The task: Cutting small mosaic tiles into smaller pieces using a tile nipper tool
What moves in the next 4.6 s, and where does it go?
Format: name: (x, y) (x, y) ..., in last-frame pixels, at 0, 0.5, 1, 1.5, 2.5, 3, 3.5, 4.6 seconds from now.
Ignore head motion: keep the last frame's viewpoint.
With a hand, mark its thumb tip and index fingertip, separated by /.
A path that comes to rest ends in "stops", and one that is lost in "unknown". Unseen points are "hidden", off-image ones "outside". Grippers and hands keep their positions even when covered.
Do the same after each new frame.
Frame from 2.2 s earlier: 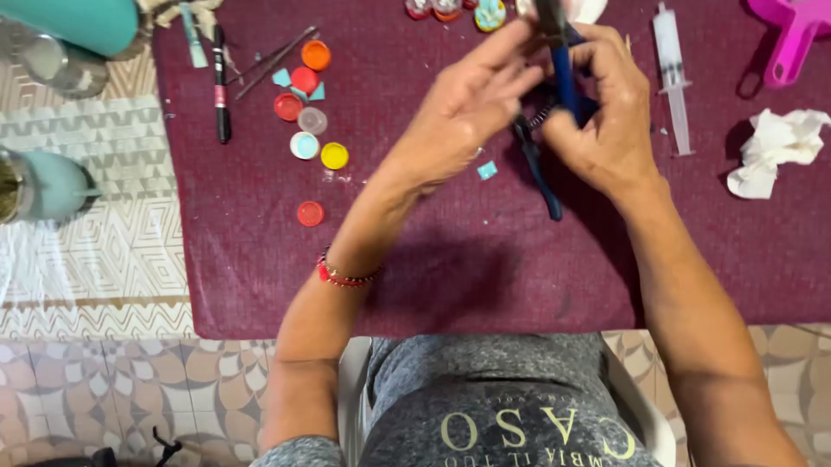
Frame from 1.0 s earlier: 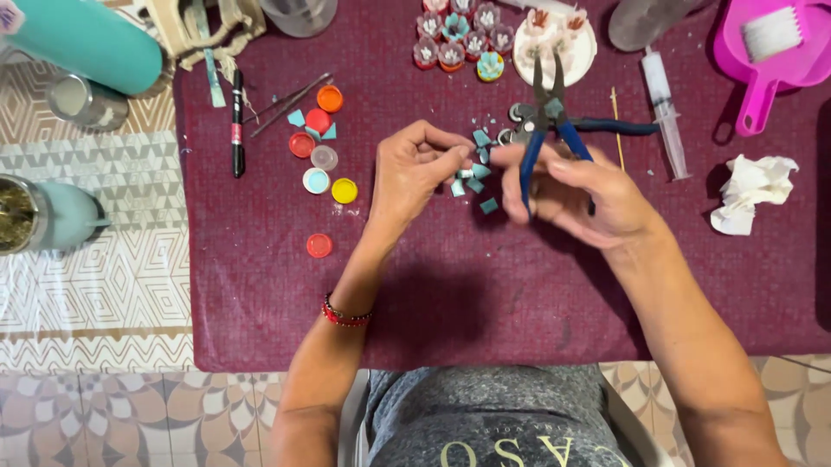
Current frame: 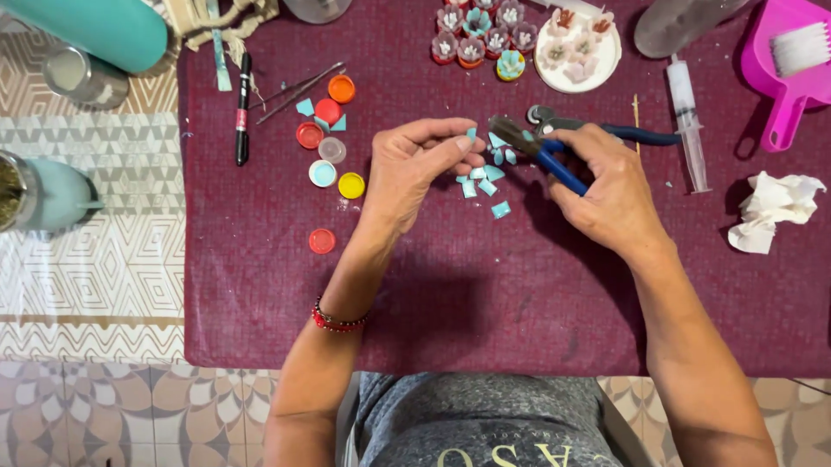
small blue-handled pliers: (541, 153) (529, 161) (527, 166) (526, 170) (527, 164) (525, 166) stops
small light blue tile piece: (471, 134) (476, 137) (475, 143) stops
left hand: (470, 142)/(472, 123) (473, 142)/(474, 128) (471, 146)/(473, 135) (467, 154)/(474, 143) (468, 144)/(473, 141) (469, 145)/(473, 141) (467, 149)/(470, 146) (468, 152)/(473, 148)
right hand: (551, 180)/(544, 138) (551, 185)/(535, 140) (547, 185)/(529, 141) (555, 178)/(528, 145) (555, 180)/(539, 134) (555, 179)/(536, 141) (554, 182)/(533, 143) (549, 178)/(535, 148)

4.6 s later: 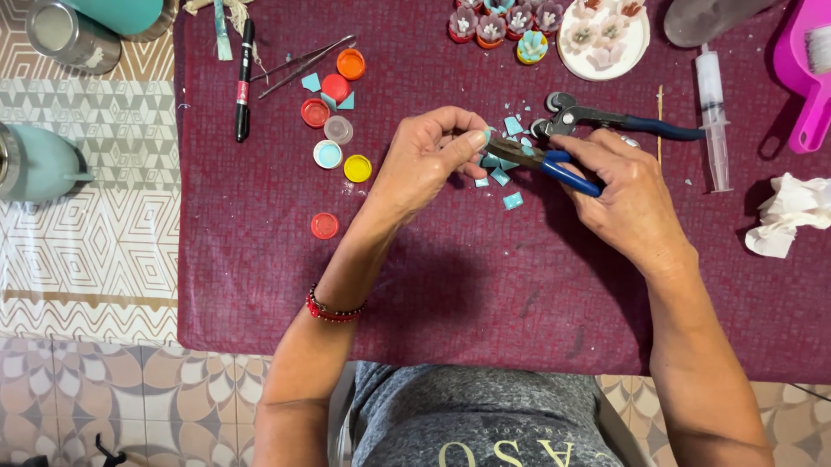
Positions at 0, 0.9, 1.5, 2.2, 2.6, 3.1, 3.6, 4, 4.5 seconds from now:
right hand: (565, 170)/(552, 138) (565, 172)/(551, 140) (556, 176)/(554, 132) (562, 173)/(552, 139) (572, 171)/(550, 140) (556, 173)/(549, 138) (562, 173)/(563, 128) (557, 174)/(563, 124) (564, 176)/(555, 134)

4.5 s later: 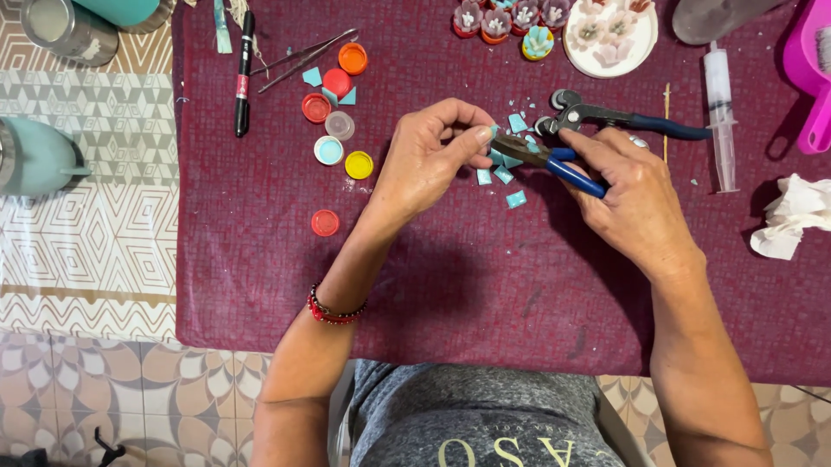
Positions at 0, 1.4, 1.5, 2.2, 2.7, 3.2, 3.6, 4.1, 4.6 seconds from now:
small blue-handled pliers: (545, 160) (560, 148) (557, 150) (552, 154) (544, 156) (487, 205) stops
black wheeled tile nipper: (597, 119) (597, 119) (597, 119) (597, 119) (597, 119) (597, 119) (597, 131) (611, 118) (539, 163)
small light blue tile piece: (493, 132) (484, 118) (486, 121) (496, 129) (477, 105) (452, 87) (456, 91) (474, 105) (488, 118)
left hand: (489, 131)/(492, 131) (478, 126)/(484, 117) (478, 128)/(486, 117) (489, 131)/(498, 125) (473, 109)/(472, 91) (451, 96)/(455, 77) (447, 82)/(463, 83) (475, 115)/(472, 99) (485, 128)/(485, 107)
right hand: (569, 174)/(561, 131) (570, 165)/(577, 118) (567, 166)/(576, 117) (564, 171)/(565, 129) (540, 190)/(569, 132) (455, 249)/(509, 176) (600, 217)/(677, 112) (605, 192)/(602, 175) (558, 234)/(523, 217)

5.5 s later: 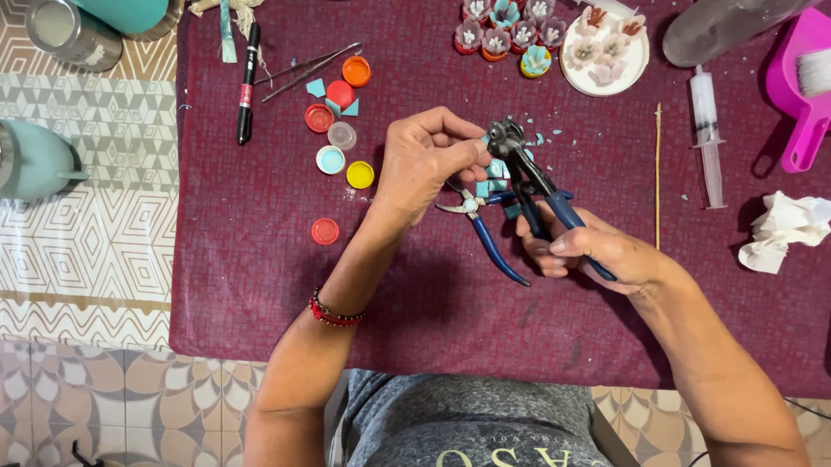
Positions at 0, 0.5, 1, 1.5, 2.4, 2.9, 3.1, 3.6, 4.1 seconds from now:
right hand: (553, 252)/(522, 235) (553, 255)/(519, 236) (549, 257)/(522, 243) (548, 261)/(515, 240) (529, 256)/(511, 244) (559, 254)/(517, 241) (560, 260)/(521, 240) (564, 265)/(530, 247) (555, 264)/(522, 245)

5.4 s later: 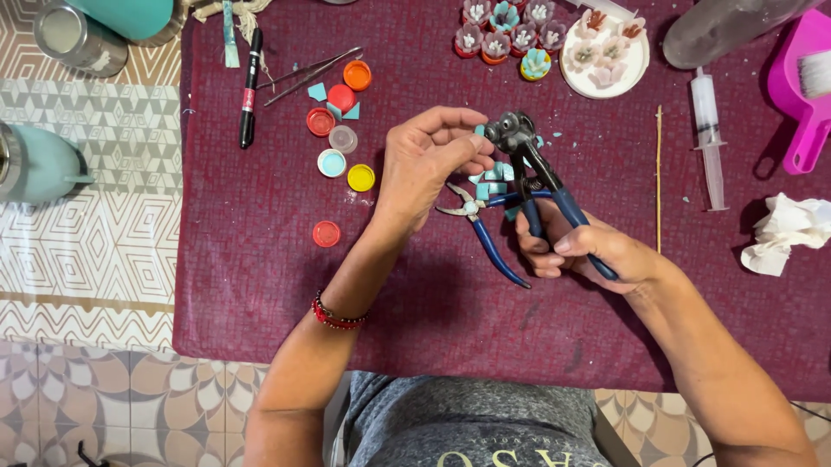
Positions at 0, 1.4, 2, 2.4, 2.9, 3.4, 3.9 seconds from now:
left hand: (480, 141)/(484, 117) (489, 151)/(486, 134) stops
right hand: (559, 254)/(520, 229) (549, 262)/(522, 241) (549, 261)/(520, 240) (552, 261)/(519, 238) (541, 251)/(528, 246) (554, 263)/(523, 242) (533, 250)/(520, 247)

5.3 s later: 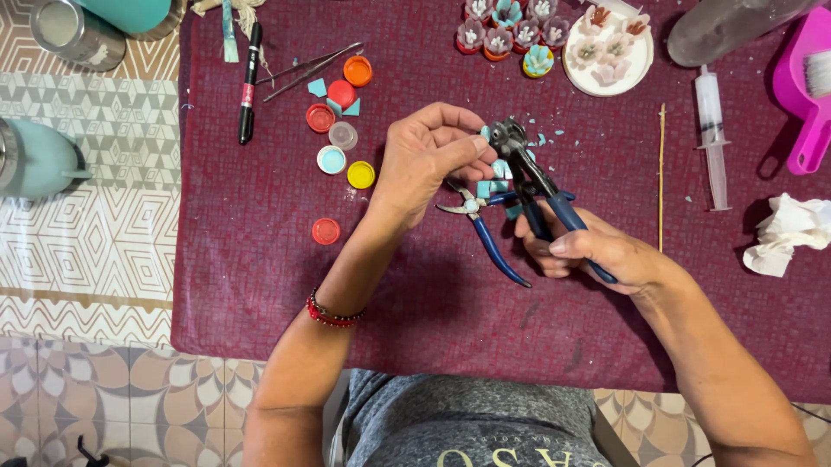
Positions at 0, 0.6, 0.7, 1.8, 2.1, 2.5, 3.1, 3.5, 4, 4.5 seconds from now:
right hand: (556, 254)/(526, 241) (543, 250)/(524, 242) (542, 249)/(523, 241) (550, 246)/(516, 235) (553, 250)/(511, 236) (553, 251)/(511, 237) (540, 244)/(523, 240) (554, 260)/(510, 240) (543, 255)/(513, 242) (553, 241)/(523, 233)

